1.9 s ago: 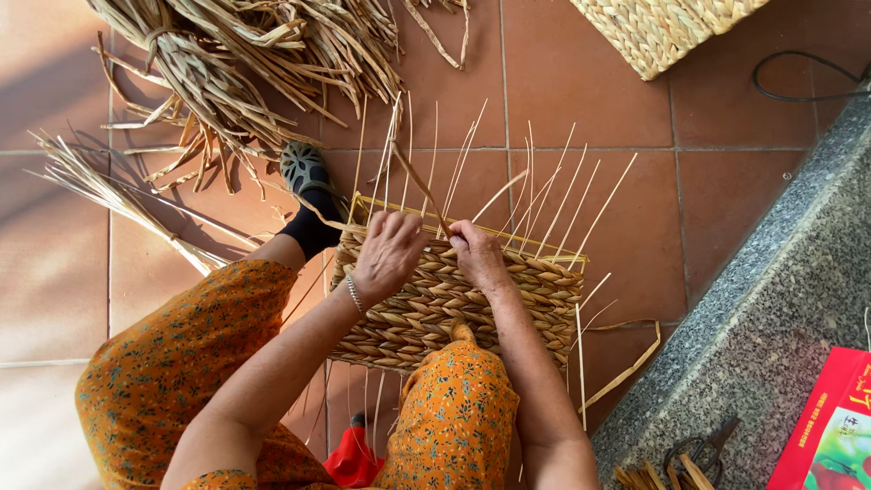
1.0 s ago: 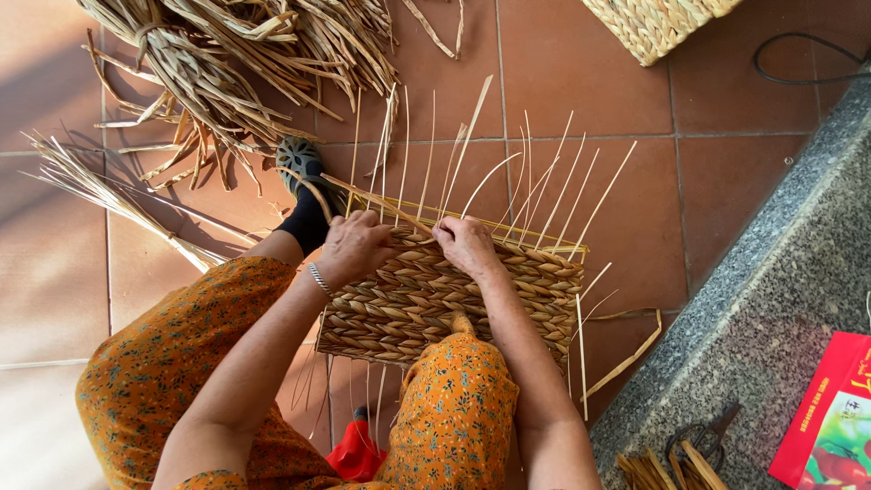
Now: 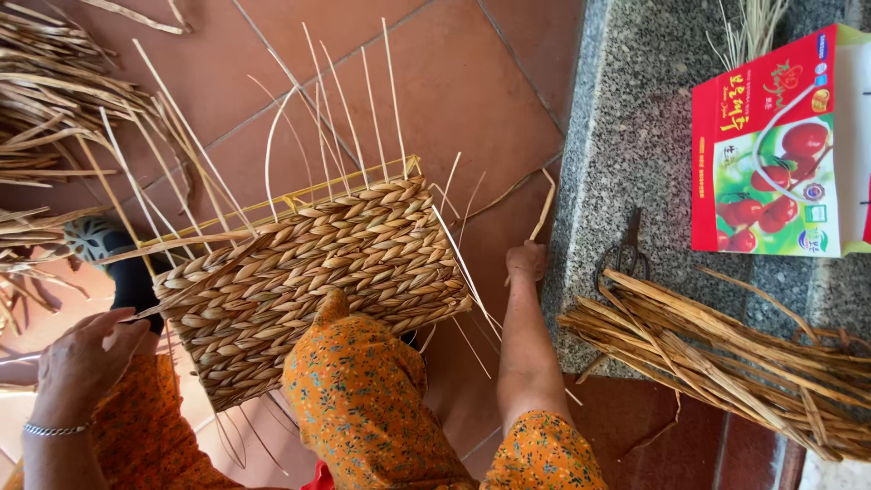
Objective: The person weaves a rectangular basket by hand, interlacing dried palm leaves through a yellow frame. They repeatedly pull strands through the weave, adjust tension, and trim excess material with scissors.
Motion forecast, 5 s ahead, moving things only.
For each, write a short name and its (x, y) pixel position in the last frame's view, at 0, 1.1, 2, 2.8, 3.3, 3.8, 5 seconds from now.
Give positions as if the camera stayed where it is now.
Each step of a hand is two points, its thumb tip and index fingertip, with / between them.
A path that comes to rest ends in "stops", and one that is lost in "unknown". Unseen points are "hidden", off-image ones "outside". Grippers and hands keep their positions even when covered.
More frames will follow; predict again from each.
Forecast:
woven basket with yellow frame: (313, 286) (313, 286) (313, 286) (326, 284) (352, 282) (355, 280) (359, 277)
brown dried leaf strand: (197, 279) (133, 354) (133, 354) (64, 272) (156, 273) (152, 282) (14, 317)
short tan dried leaf strand: (544, 211) (82, 276) (177, 244) (368, 172) (397, 243) (309, 229) (206, 160)
left hand: (145, 326)/(128, 313) (153, 196)/(167, 166) (219, 197)/(227, 187) (238, 229)/(235, 223) (333, 230)/(325, 228) (320, 251)/(313, 241) (302, 192)/(303, 194)
right hand: (521, 225)/(534, 227) (217, 256)/(210, 238) (238, 188)/(240, 166) (334, 227)/(333, 223) (340, 243)/(338, 234) (329, 218)/(327, 193) (329, 222)/(326, 222)

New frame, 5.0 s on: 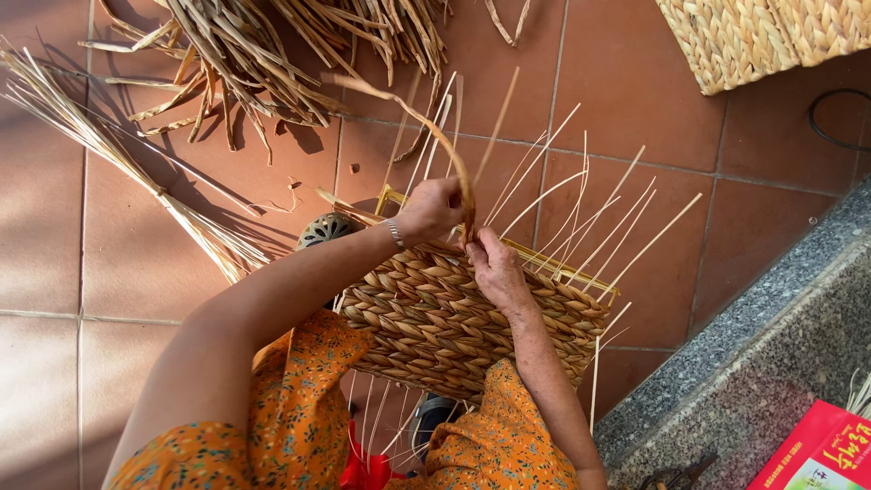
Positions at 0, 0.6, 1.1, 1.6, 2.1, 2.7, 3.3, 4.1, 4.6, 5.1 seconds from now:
short tan dried leaf strand: (442, 136) (424, 216) (413, 230) (416, 231) (413, 129) (376, 141) (406, 220) (385, 221) (390, 221) (422, 192)
left hand: (467, 206)/(463, 205) (421, 226)/(425, 201) (376, 239)/(370, 220) (382, 253)/(386, 232) (412, 241)/(428, 228) (420, 195)/(428, 207) (392, 229)/(399, 213) (359, 244)/(361, 232) (372, 224)/(366, 222) (426, 211)/(419, 195)
right hand: (468, 245)/(465, 243) (450, 244)/(448, 240) (440, 235)/(455, 224) (439, 257)/(434, 239) (443, 241)/(445, 237) (446, 239)/(444, 232) (436, 239)/(439, 236) (432, 227)/(426, 221) (430, 237)/(424, 225) (439, 231)/(440, 223)

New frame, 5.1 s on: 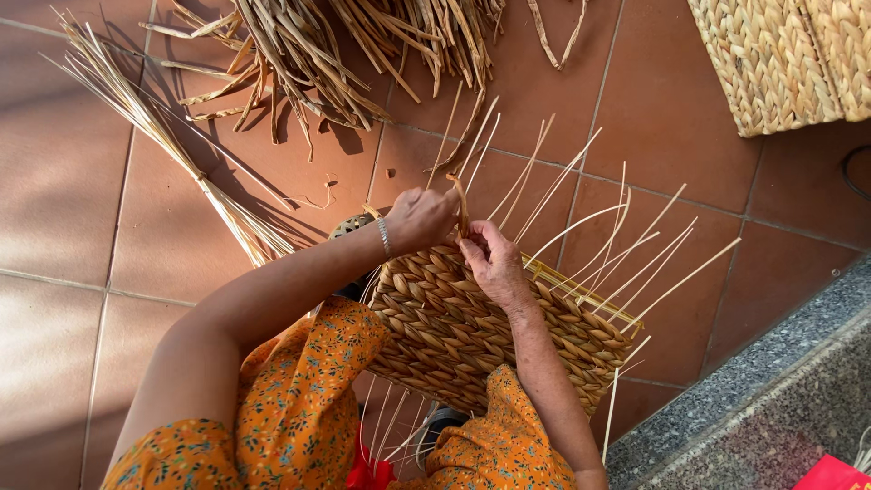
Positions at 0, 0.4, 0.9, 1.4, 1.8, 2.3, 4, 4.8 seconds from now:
short tan dried leaf strand: (460, 204) (422, 184) (421, 255) (428, 251) (428, 251) (428, 251) hidden hidden
long tan dried leaf strand: hidden hidden hidden hidden hidden outside hidden (268, 195)
left hand: (451, 220)/(445, 204) (428, 188)/(435, 210) (420, 225)/(417, 201) (355, 190)/(358, 180) (334, 134)/(338, 123) (366, 154)/(367, 143) unknown
right hand: (463, 241)/(465, 234) (463, 233)/(464, 227) (448, 239)/(448, 235) (544, 267)/(540, 257) (576, 422)/(578, 412) outside (753, 391)/(824, 391) (462, 230)/(468, 226)

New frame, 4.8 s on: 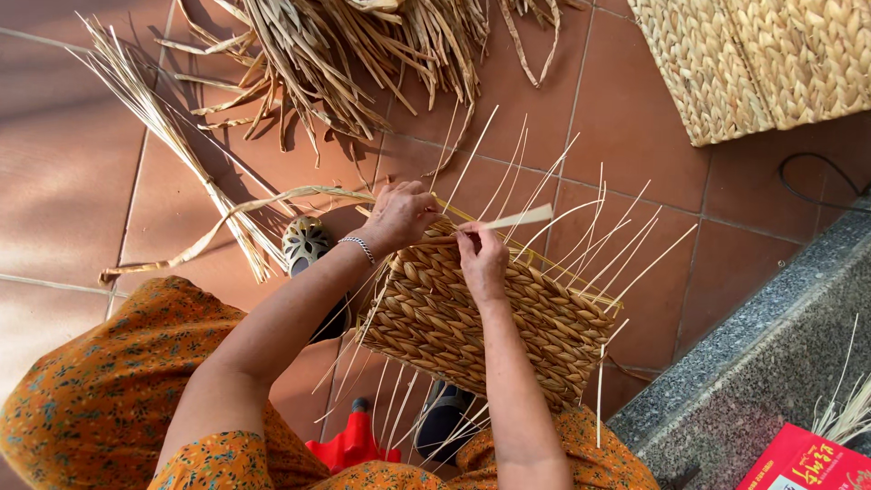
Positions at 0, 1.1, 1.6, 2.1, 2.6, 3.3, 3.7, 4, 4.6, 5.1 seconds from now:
long tan dried leaf strand: (272, 200) (264, 173) (268, 173) (259, 230) (236, 256) (241, 254) (307, 116) (314, 123) (342, 113) (346, 115)
left hand: (437, 219)/(431, 215) (411, 224)/(398, 223) (429, 223)/(430, 218) (407, 194)/(426, 203) (421, 214)/(422, 198) (390, 235)/(386, 235) (421, 207)/(421, 199) (414, 211)/(413, 201) (440, 200)/(435, 201) (428, 208)/(426, 189)
right hand: (456, 231)/(461, 228) (449, 231)/(446, 220) (449, 226)/(450, 223) (444, 222)/(445, 214) (441, 219)/(443, 218) (437, 209)/(432, 203) (434, 215)/(437, 210) (432, 221)/(437, 214) (439, 212)/(445, 201) (429, 212)/(436, 203)

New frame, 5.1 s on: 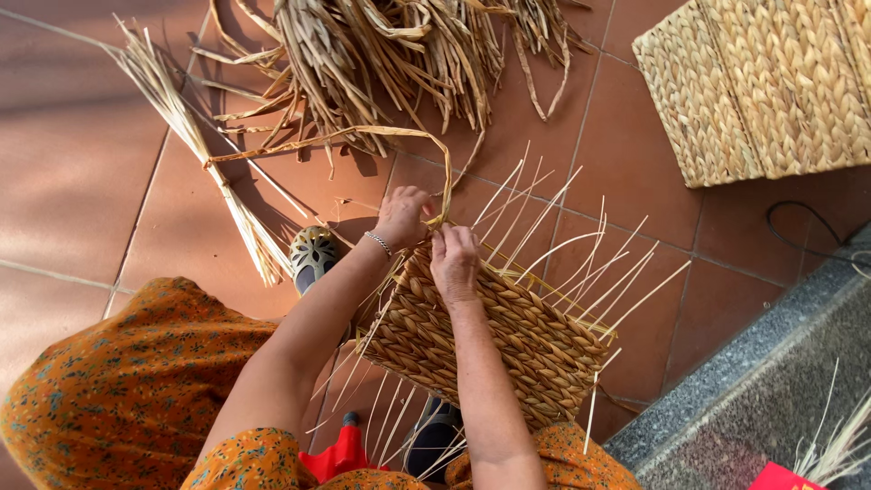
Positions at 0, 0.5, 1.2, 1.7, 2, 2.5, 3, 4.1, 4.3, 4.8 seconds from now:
long tan dried leaf strand: (361, 131) (392, 145) (425, 138) (502, 240) (469, 238) (407, 224) (369, 211) (511, 244) (537, 260) (453, 222)
left hand: (432, 226)/(432, 208) (419, 225)/(430, 221) (425, 221)/(428, 224) (428, 225)/(425, 214) (373, 197)/(376, 188) (322, 175)/(330, 186) (255, 161)/(307, 178) (421, 253)/(409, 234) (421, 247)/(417, 229) (415, 235)/(420, 228)
right hand: (433, 230)/(440, 222) (396, 218)/(414, 232) (470, 196)/(481, 182) (529, 251)/(524, 248) (513, 247)/(512, 247) (511, 243)/(512, 242) (458, 237)/(469, 224) (569, 271)/(570, 265) (633, 307)/(639, 312) (465, 247)/(461, 220)

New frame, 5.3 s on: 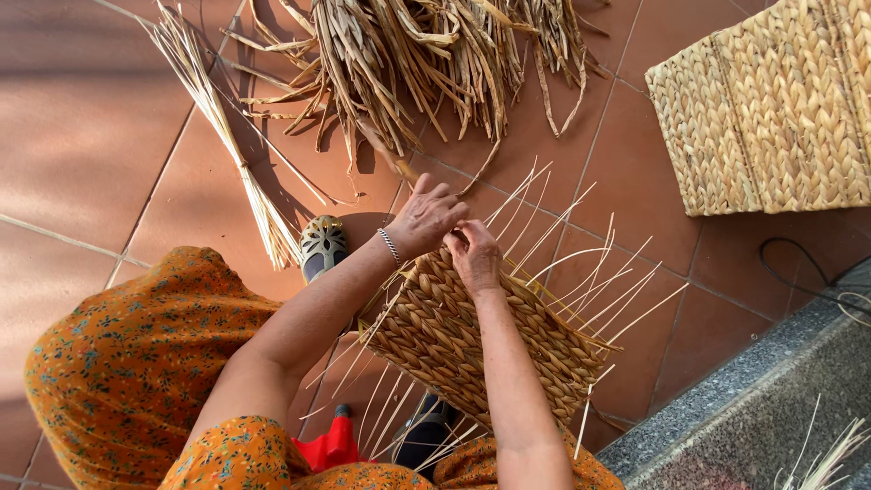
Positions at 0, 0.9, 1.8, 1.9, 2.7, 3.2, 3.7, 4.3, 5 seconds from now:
long tan dried leaf strand: (406, 170) (451, 182) (443, 221) (442, 223) (454, 227) (460, 237) hidden hidden hidden
right hand: (446, 233)/(453, 225) (459, 240)/(462, 233) (454, 257)/(455, 247) (452, 259)/(453, 248) (468, 241)/(469, 221) (469, 240)/(460, 222) (466, 222)/(461, 229) (448, 223)/(449, 211) (444, 220)/(444, 210)

